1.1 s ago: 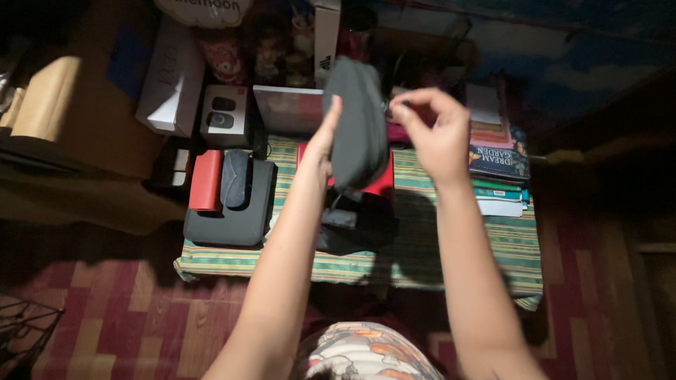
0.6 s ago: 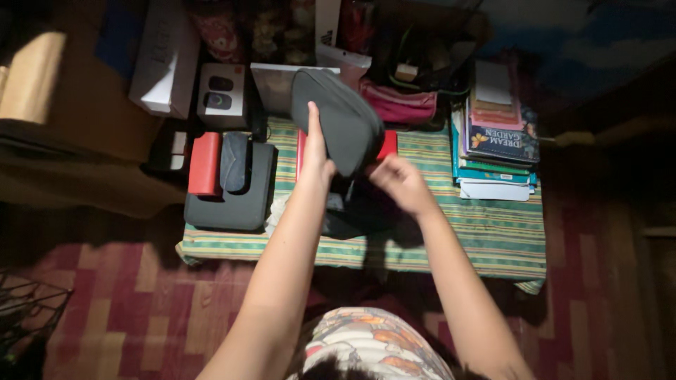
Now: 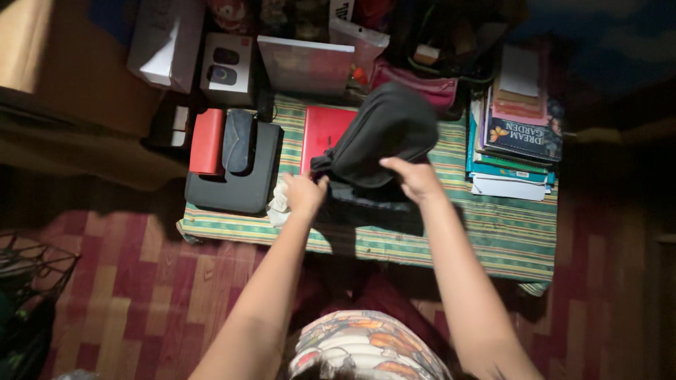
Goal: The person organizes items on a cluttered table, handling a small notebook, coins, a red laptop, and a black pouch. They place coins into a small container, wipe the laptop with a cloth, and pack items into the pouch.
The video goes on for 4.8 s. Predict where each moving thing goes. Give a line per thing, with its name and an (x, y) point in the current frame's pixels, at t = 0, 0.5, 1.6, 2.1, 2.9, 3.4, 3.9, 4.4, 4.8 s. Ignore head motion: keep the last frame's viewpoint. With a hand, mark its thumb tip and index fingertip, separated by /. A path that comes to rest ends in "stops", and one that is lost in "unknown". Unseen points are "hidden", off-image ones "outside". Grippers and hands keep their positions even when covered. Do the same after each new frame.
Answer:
dark gray zippered case: (384, 134) (352, 184) hidden hidden hidden hidden hidden hidden hidden
black fabric bag: (364, 201) (357, 194) (371, 191) (377, 188) (403, 187) (360, 195) (360, 190) (310, 179) (200, 58)
left hand: (322, 181)/(311, 173) (332, 204)/(315, 162) (325, 183)/(315, 182) (329, 181)/(324, 175) (354, 176)/(354, 163) (308, 177)/(306, 171) (337, 202)/(338, 160) (286, 185)/(275, 159) (196, 84)/(162, 53)
right hand: (384, 162)/(385, 146) (380, 198)/(369, 176) (323, 203)/(314, 186) (329, 175)/(331, 174) (359, 163)/(367, 165) (417, 186)/(420, 186) (388, 213)/(380, 167) (344, 141)/(323, 137) (218, 22)/(195, 18)

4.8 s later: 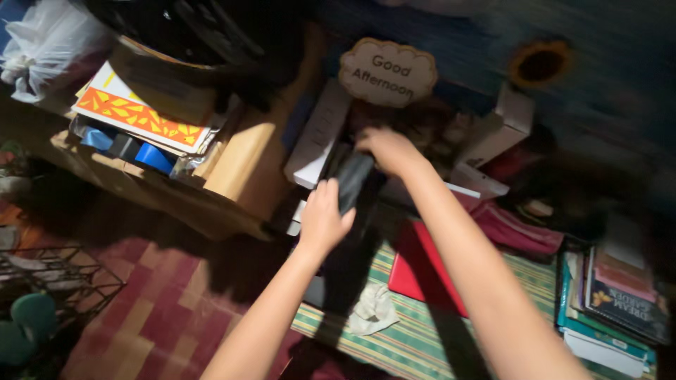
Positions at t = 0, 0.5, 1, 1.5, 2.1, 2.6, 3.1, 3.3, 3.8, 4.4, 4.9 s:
black fabric bag: (354, 185) (356, 157) (354, 177) stops
red Lenovo laptop: (438, 266) (438, 266) (438, 266) (438, 266) (445, 266) (450, 273) (444, 287) (410, 292) (337, 272) (299, 309) (335, 299)
crumpled white cloth: (372, 309) (372, 309) (363, 334) (518, 351) outside (476, 313) (533, 296) (497, 275) (480, 308) outside (455, 335)
left hand: (351, 212)/(336, 184) (355, 189)/(346, 141) (382, 258)/(384, 235) (384, 330)/(386, 308) (395, 274)/(383, 266) (418, 264)/(398, 265) (404, 280)/(399, 276) (360, 292)/(357, 289) (272, 302)/(265, 282) (233, 334)/(234, 314) (276, 307)/(276, 285)
right hand: (377, 160)/(358, 152) (391, 198)/(396, 182) (369, 322)/(371, 310) (534, 361)/(545, 351) outside/(371, 369) (498, 310)/(492, 302) (538, 304)/(548, 290) (472, 267)/(484, 256) (483, 320)/(480, 310) outside (396, 360)/(389, 343)

